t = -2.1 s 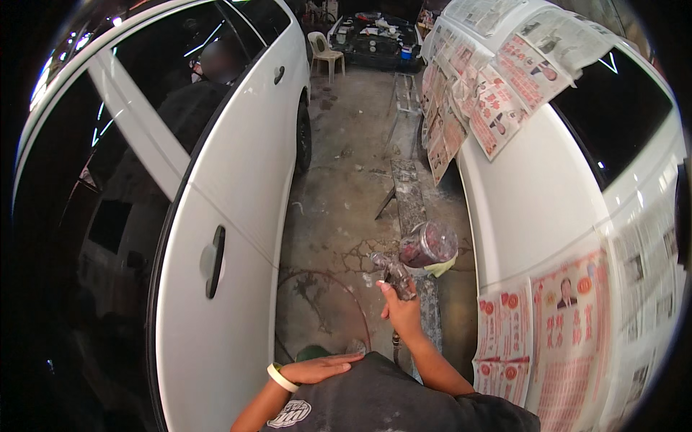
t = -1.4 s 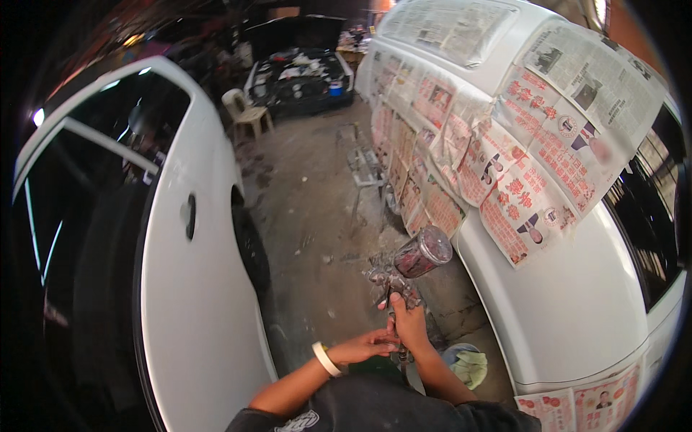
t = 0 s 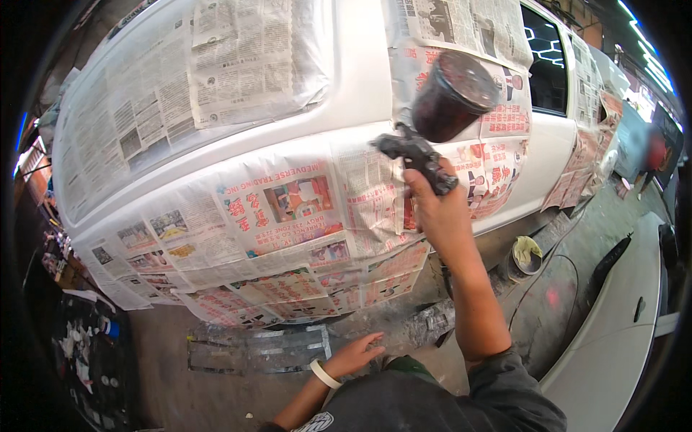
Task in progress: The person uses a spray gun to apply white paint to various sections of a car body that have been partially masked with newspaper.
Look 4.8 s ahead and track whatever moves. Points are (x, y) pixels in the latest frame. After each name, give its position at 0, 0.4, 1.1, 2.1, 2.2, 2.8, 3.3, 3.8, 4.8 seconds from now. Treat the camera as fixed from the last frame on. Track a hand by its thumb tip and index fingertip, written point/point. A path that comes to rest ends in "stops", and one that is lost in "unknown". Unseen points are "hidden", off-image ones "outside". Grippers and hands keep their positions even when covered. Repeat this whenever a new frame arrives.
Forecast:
paint spray gun with cup: (422, 146) (455, 121) (461, 64) (431, 14) outside outside outside outside hidden
red air hose: (541, 275) (467, 276) (474, 270) (469, 244) (463, 235) (491, 197) (517, 155) (499, 77) (507, 52)
left hand: (382, 349)/(382, 333) (357, 354)/(356, 343) (363, 326)/(370, 320) (463, 129)/(482, 131) (451, 116)/(470, 115) (441, 56)/(472, 57) (442, 4)/(484, 9) outside outside
right hand: (408, 173)/(414, 174) (435, 141)/(443, 149) (443, 82)/(450, 105) (412, 33)/(431, 60) (394, 19)/(416, 49) outside/(423, 10) outside outside outside

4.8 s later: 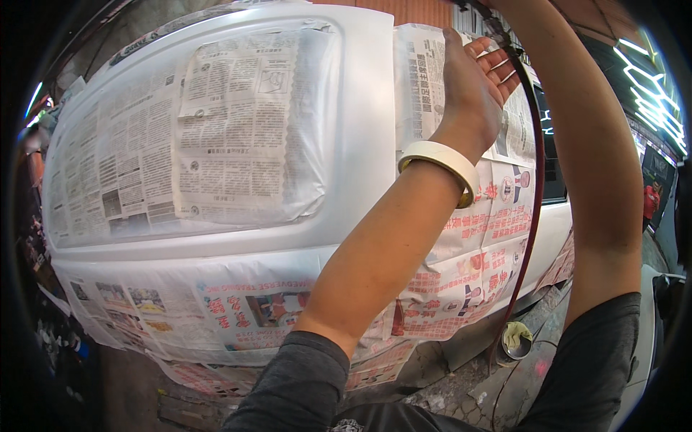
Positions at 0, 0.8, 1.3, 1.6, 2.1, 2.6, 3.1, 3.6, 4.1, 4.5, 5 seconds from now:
paint spray gun with cup: hidden (470, 168) (381, 300) (219, 299) (185, 285) (359, 340) (130, 316) (145, 370) (91, 307) (59, 285) (56, 273)
red air hose: (538, 184) (420, 405) outside (241, 429) (222, 431) outside (154, 421) outside (115, 399) (70, 358) (69, 363)
left hand: (444, 33)/(492, 44) (444, 253)/(482, 269) (362, 344)/(385, 353) (261, 347)/(289, 342) (246, 361)/(279, 365) outside outside outside outside (112, 417)/(127, 422) (112, 414)/(126, 417)
right hand: outside (458, 192)/(456, 208) (356, 323)/(368, 323) (205, 323)/(224, 312) (176, 310)/(197, 308) (334, 350)/(347, 352) (126, 337)/(140, 327) (144, 376)/(166, 380) (89, 315)/(103, 320) (57, 296)/(66, 295) (55, 284)/(65, 286)

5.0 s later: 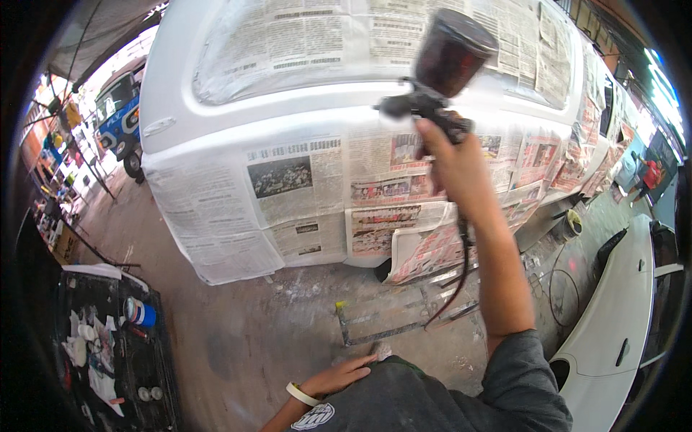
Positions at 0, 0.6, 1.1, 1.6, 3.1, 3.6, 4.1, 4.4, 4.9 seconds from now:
paint spray gun with cup: (430, 102) (569, 108) (289, 75) (203, 189) (73, 142) (60, 106) (72, 68) (91, 33) outside
red air hose: (462, 281) (531, 269) (258, 285) (185, 333) (98, 293) (88, 270) (91, 251) (100, 247) (127, 204)
left hand: (368, 369)/(375, 357) (358, 357)/(376, 350) (306, 335)/(337, 333) (234, 363)/(257, 368) (156, 304)/(174, 310) (99, 155)/(85, 177) (102, 105)/(85, 105) (113, 69)/(93, 69) (136, 14)/(118, 10)
right hand: (416, 123)/(419, 130) (554, 111)/(555, 123) (271, 104)/(295, 129) (190, 209)/(217, 206) (76, 156)/(99, 171) (62, 123)/(82, 132) (68, 72)/(89, 72) unknown

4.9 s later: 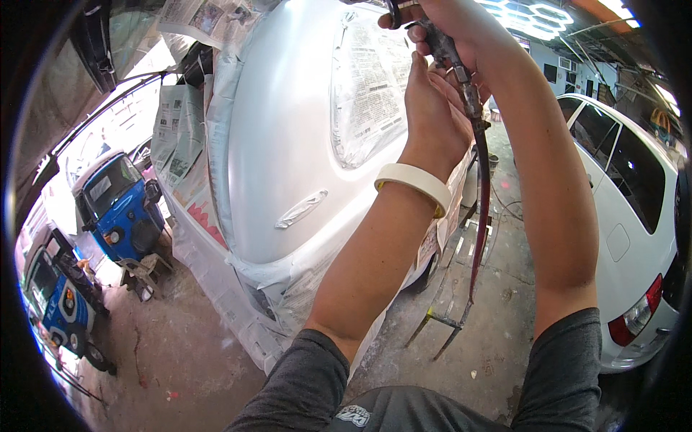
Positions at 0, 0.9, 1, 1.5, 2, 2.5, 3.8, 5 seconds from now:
paint spray gun with cup: (411, 13) outside outside (437, 22) (445, 0) outside outside (179, 26)
red air hose: (483, 205) (483, 140) (488, 139) (516, 170) (529, 212) (390, 256) (346, 201) (238, 379)
left hand: (415, 50)/(458, 48) (413, 19)/(449, 17) (418, 21)/(452, 20) (462, 74)/(481, 72) (485, 102)/(559, 114) (438, 384)/(486, 368) (212, 8)/outside (157, 74)/(129, 71)
right hand: outside/(389, 0) outside outside (439, 33)/(441, 48) outside outside outside (158, 17)/(189, 25)

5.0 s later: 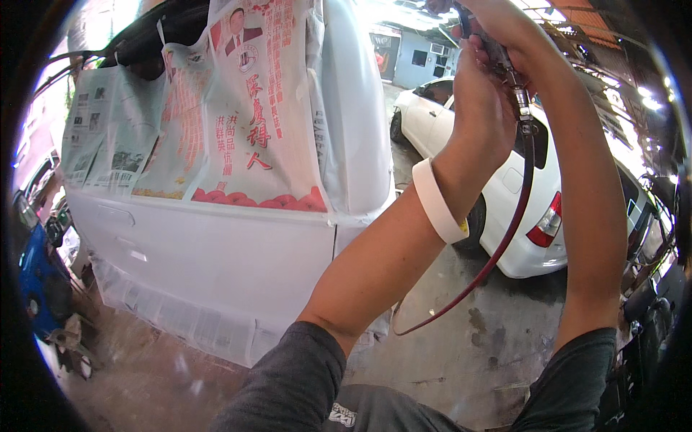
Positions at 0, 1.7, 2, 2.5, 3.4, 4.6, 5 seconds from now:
paint spray gun with cup: (467, 17) (488, 207) (509, 197) (500, 245) (526, 312) (499, 228) (495, 224)
red air hose: (512, 229) (493, 362) (485, 353) (497, 348) (503, 344) (486, 193) (485, 189)
left hand: (466, 39)/(505, 47) (478, 288)/(497, 261) (489, 262)/(505, 246) (479, 309)/(485, 285) (501, 336)/(501, 338) (494, 247)/(493, 255) (495, 243)/(489, 250)
right hand: outside/(439, 5) (483, 228)/(472, 236) (496, 214)/(489, 223) (489, 269)/(482, 265) (513, 317)/(517, 312) (505, 236)/(499, 234) (502, 232)/(496, 229)

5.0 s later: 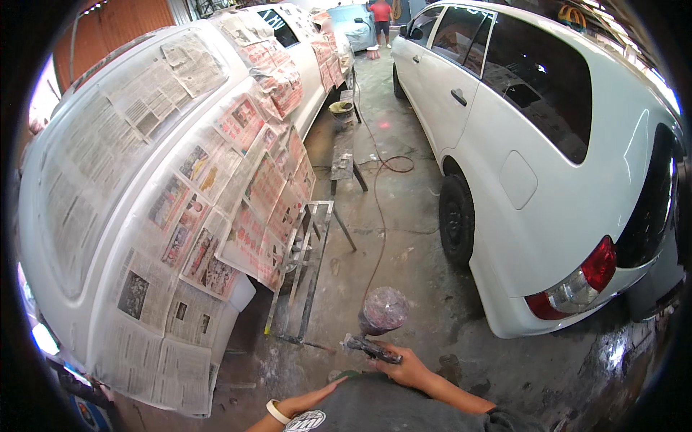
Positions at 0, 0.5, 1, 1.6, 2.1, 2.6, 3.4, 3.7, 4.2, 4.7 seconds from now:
paint spray gun with cup: (374, 337) (351, 334) (317, 331) (302, 341) (302, 343) (287, 345) (365, 330) (384, 308) (386, 206) (322, 174)
red air hose: (383, 243) (379, 246) (378, 265) (376, 271) (374, 273) (400, 381) (362, 248) (352, 220) (340, 198) (314, 228)
left hand: (335, 385)/(346, 379) (351, 352)/(346, 340) (333, 340)/(333, 339) (323, 346)/(322, 344) (319, 347)/(320, 347) (307, 349)/(306, 347) (382, 345)/(367, 327) (375, 344)/(360, 326) (345, 282)/(361, 288) (338, 229)/(349, 233)
right hand: (373, 364)/(373, 347) (361, 358)/(355, 335) (367, 367)/(370, 346) (363, 377)/(371, 375) (370, 372)/(371, 369) (422, 404)/(403, 396) (377, 359)/(368, 332) (385, 334)/(383, 326) (387, 218)/(386, 222) (329, 181)/(327, 182)

